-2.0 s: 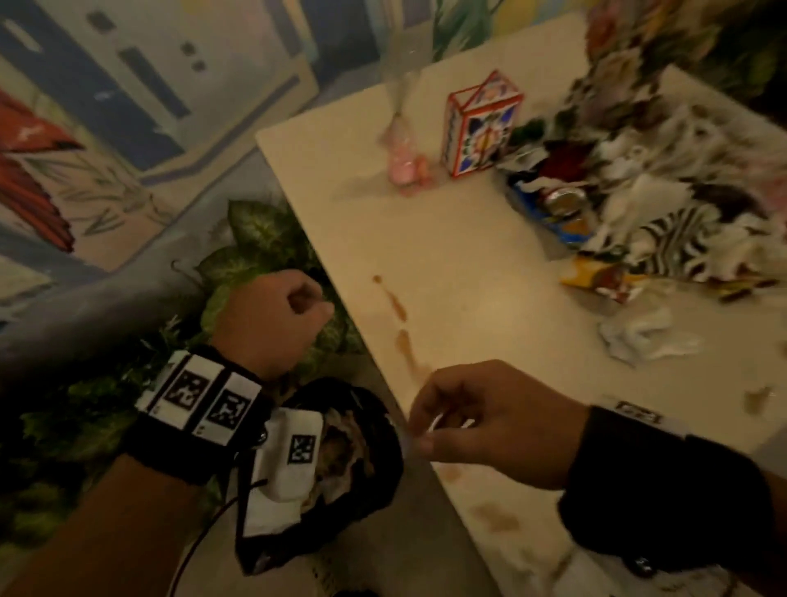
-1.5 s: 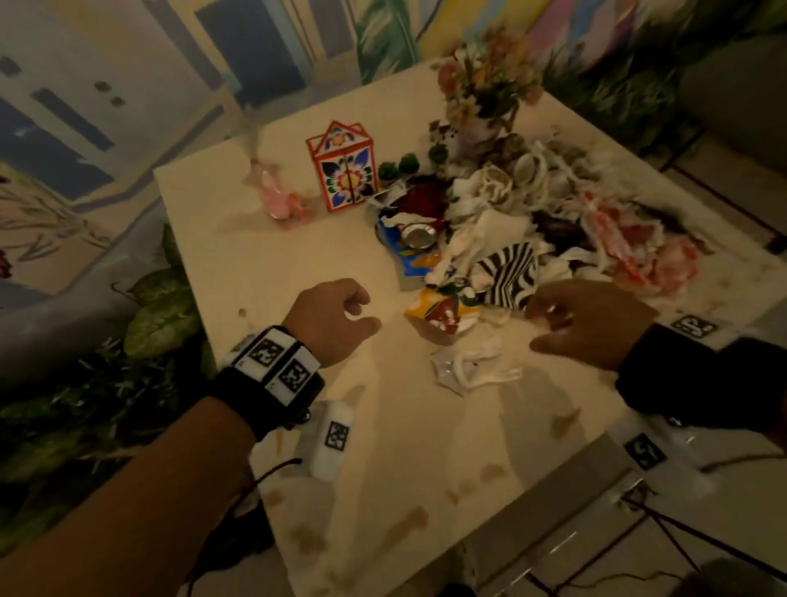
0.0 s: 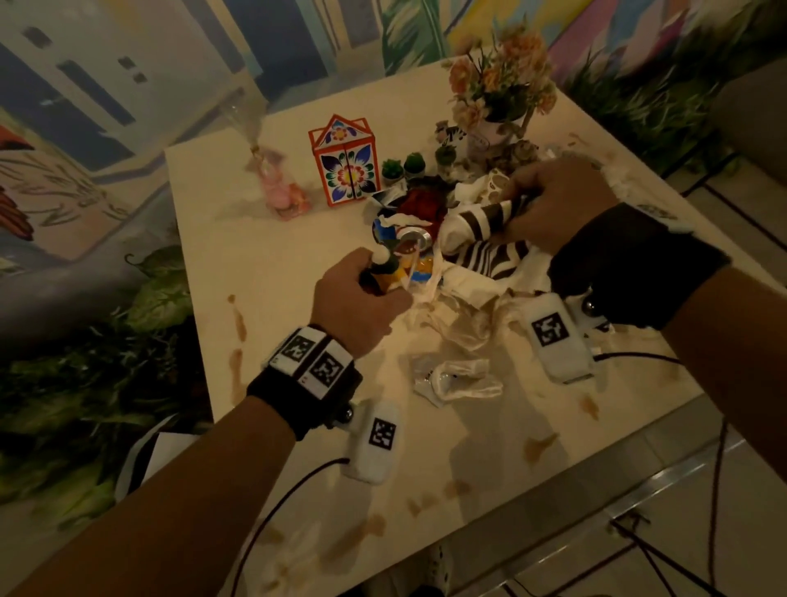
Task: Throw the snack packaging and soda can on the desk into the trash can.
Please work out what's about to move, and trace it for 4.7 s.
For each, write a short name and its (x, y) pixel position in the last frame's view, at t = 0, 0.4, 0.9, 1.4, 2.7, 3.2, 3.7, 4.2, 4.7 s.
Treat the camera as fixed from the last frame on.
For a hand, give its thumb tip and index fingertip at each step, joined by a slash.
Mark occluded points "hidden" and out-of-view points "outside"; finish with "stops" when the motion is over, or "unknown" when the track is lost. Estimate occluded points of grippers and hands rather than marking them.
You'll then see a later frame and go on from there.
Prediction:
yellow snack wrapper: (387, 270) (180, 303) (59, 431) (167, 457) hidden hidden hidden hidden hidden
zebra-striped paper wrapper: (482, 238) (286, 232) (5, 388) (195, 445) hidden hidden hidden hidden hidden
left hand: (410, 293)/(394, 278) (200, 315)/(190, 308) (73, 437)/(62, 430) (165, 468)/(154, 451) (118, 330)/(117, 336) (318, 290)/(306, 291) (345, 259)/(338, 263) (399, 224)/(383, 240) (428, 220)/(399, 235)
right hand: (488, 234)/(492, 209) (295, 225)/(287, 197) (24, 383)/(4, 365) (216, 434)/(207, 425) (110, 466)/(98, 464) (456, 384)/(454, 376) (470, 275)/(475, 266) (463, 289)/(463, 243) (454, 292)/(444, 244)

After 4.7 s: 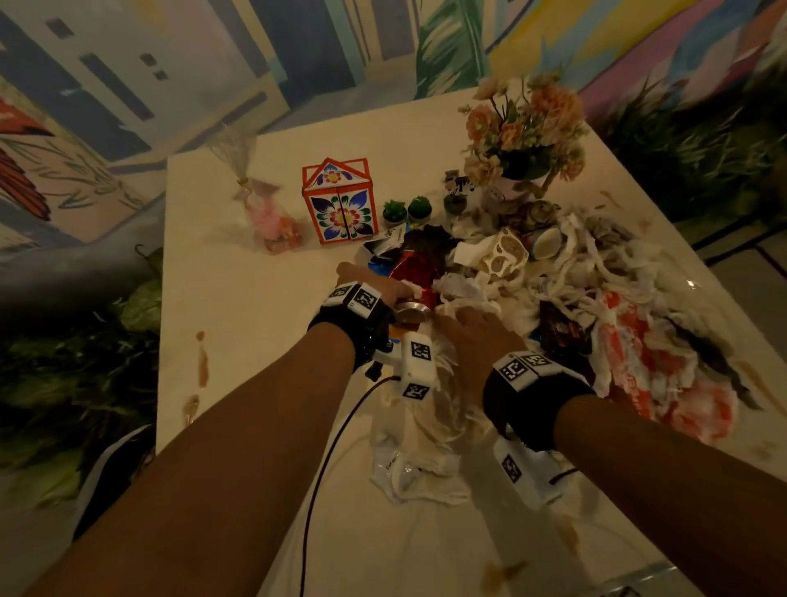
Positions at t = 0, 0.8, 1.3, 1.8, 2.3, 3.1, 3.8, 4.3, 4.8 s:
blue chips bag: (381, 266) (381, 328) (366, 307) (296, 282) (60, 391) (44, 476) (162, 474) (140, 456) (126, 477)
black-and-white striped paper bag: hidden (454, 338) (512, 285) (466, 205) (126, 331) (57, 465) (180, 463) (143, 483) outside
left hand: (418, 283)/(386, 291) (361, 294)/(358, 282) (349, 261)/(340, 238) (261, 245)/(250, 220) (13, 377)/outside (22, 459)/(21, 447) (134, 468)/(138, 464) (131, 471)/(119, 448) (24, 392)/(15, 388)
right hand: (435, 371)/(434, 310) (460, 339)/(467, 339) (503, 282)/(503, 267) (467, 201)/(463, 165) (124, 317)/(109, 287) (66, 447)/(72, 439) (175, 476)/(192, 466) (151, 488)/(159, 455) outside

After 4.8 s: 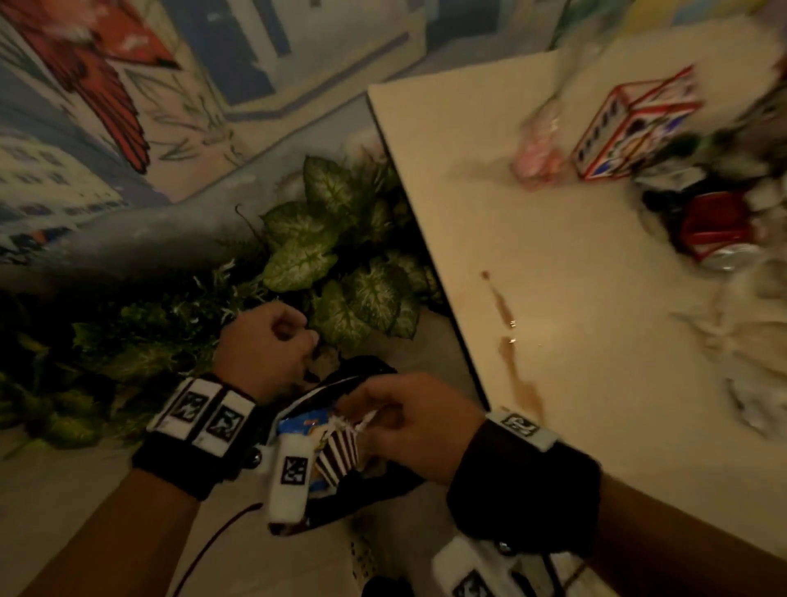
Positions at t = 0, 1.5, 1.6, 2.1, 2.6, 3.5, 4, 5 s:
crushed red soda can: (719, 230) (719, 230) (719, 230) (718, 214) (707, 230) (740, 226) (776, 197) (349, 328)
crumpled white paper wad: hidden (773, 211) (763, 215) (730, 230) (771, 212) outside outside (496, 260)
left hand: (315, 334)/(306, 329) (741, 176)/(701, 149) (746, 186)/(693, 156) (750, 238)/(674, 202) (721, 270)/(683, 234) (761, 237)/(706, 221) outside/(773, 182) (377, 337)/(354, 305)
right hand: (357, 435)/(342, 413) outside/(785, 186) outside/(775, 187) (772, 242)/(742, 203) outside outside outside (534, 220)/(519, 237)

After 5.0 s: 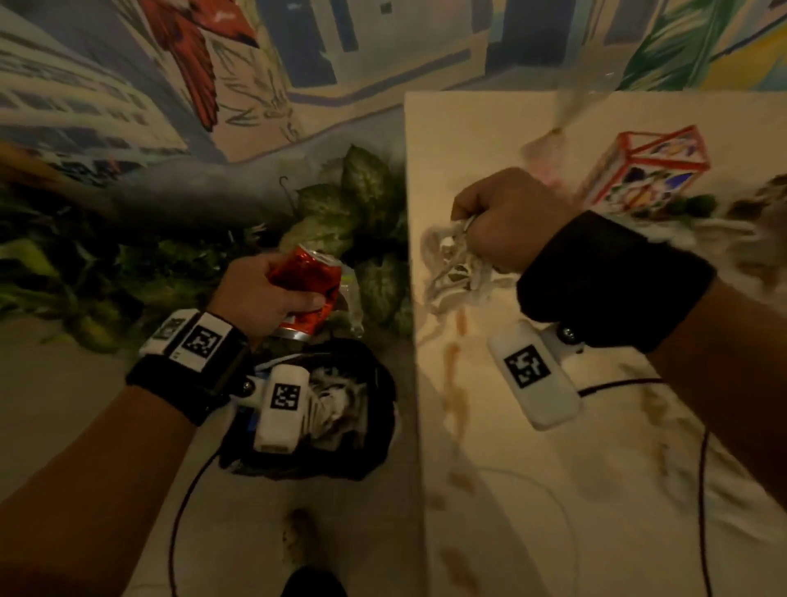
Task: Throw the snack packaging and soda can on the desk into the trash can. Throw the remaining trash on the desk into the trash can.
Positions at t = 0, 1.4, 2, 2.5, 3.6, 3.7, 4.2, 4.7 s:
crushed red soda can: (305, 291) (297, 388) (284, 395) stops
crumpled white paper wad: (454, 265) (333, 395) (333, 409) stops
small white and blue packet: (668, 235) (668, 235) (668, 235) (668, 235) (668, 235) (668, 235) (687, 266) (709, 279)
small crumpled paper scrap: hidden hidden hidden (720, 231) (720, 231) (720, 231) (707, 259) (719, 277)
small potted plant ornament with figurine: (768, 199) (768, 199) (768, 199) (768, 199) (768, 199) (768, 199) (751, 211) (748, 236)
left hand: (327, 305)/(317, 273) (292, 384)/(284, 392) (264, 361)/(240, 366) (410, 257)/(385, 260) (691, 251)/(683, 202) (694, 260)/(699, 207) (709, 290)/(671, 251) (723, 299)/(707, 258)
right hand: (473, 229)/(454, 241) (329, 399)/(339, 399) (266, 395)/(272, 385) (474, 436)/(469, 438) outside (783, 279)/(779, 221) (720, 277)/(707, 239) (756, 277)/(739, 267)

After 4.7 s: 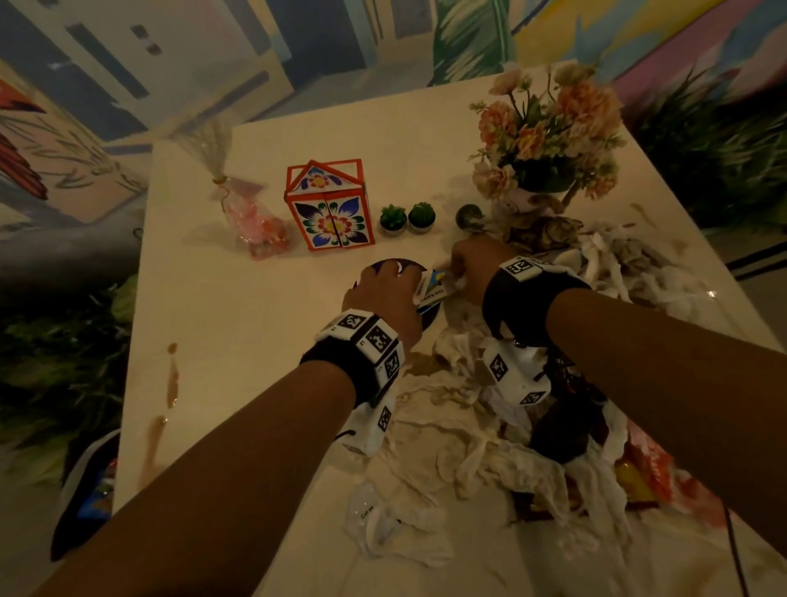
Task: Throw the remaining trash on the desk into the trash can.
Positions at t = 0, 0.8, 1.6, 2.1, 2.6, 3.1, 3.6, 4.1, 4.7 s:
small white and blue packet: (430, 289) (429, 288) (493, 388) (477, 369) (334, 297) outside (43, 478) (158, 477) (129, 492)
small crumpled paper scrap: (455, 281) (474, 289) (501, 316) (530, 298) (492, 284) (154, 353) (48, 476) (158, 480) hidden
left hand: (425, 314)/(417, 272) (436, 320)/(409, 277) (473, 419)/(476, 353) (474, 410)/(460, 346) (344, 359)/(324, 307) outside (26, 513)/(27, 473) (154, 502)/(132, 468) (113, 485)/(121, 465)
right hand: (463, 282)/(458, 271) (494, 291)/(483, 285) (514, 332)/(487, 291) (530, 317)/(536, 308) (476, 316)/(472, 306) (127, 371)/(109, 381) outside/(34, 492) (138, 486)/(153, 480) (108, 492)/(121, 483)

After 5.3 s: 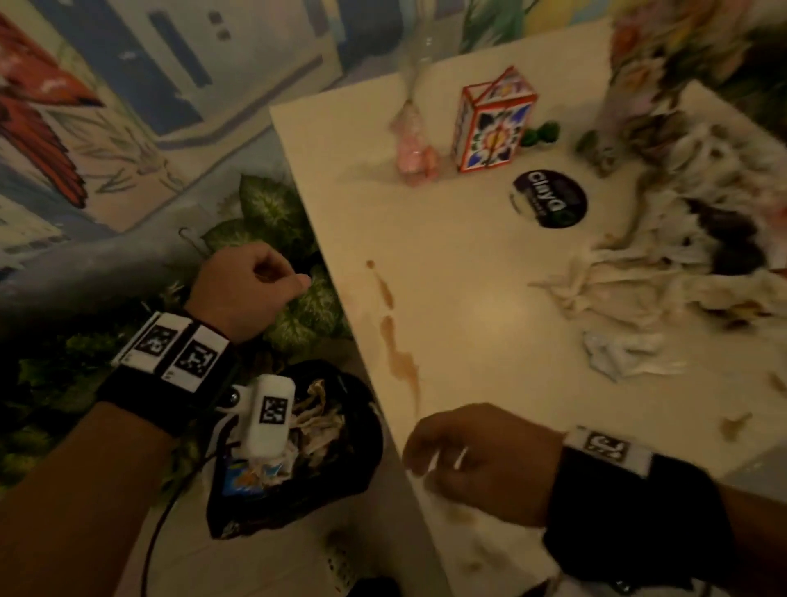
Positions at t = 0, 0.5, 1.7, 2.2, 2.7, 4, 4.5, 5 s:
crumpled stained napkin with foil scrap: (621, 295) (621, 295) (629, 266) (637, 180) (633, 174) (229, 380) (259, 431) (268, 430)
crumpled white napkin: (726, 293) (726, 293) (701, 249) (766, 95) (734, 149) (290, 394) (298, 435) (298, 436)
left hand: (310, 277)/(292, 280) (634, 358)/(595, 243) (620, 250)/(601, 258) (617, 169)/(611, 179) (622, 167)/(617, 172) (218, 378)/(225, 387) (264, 427)/(257, 429) (282, 441)/(259, 426)
right hand: (430, 471)/(399, 473) (723, 342)/(699, 280) (730, 247)/(705, 230) outside (758, 133)/(742, 119) (291, 384)/(282, 383) (300, 431)/(312, 419) (287, 438)/(298, 423)

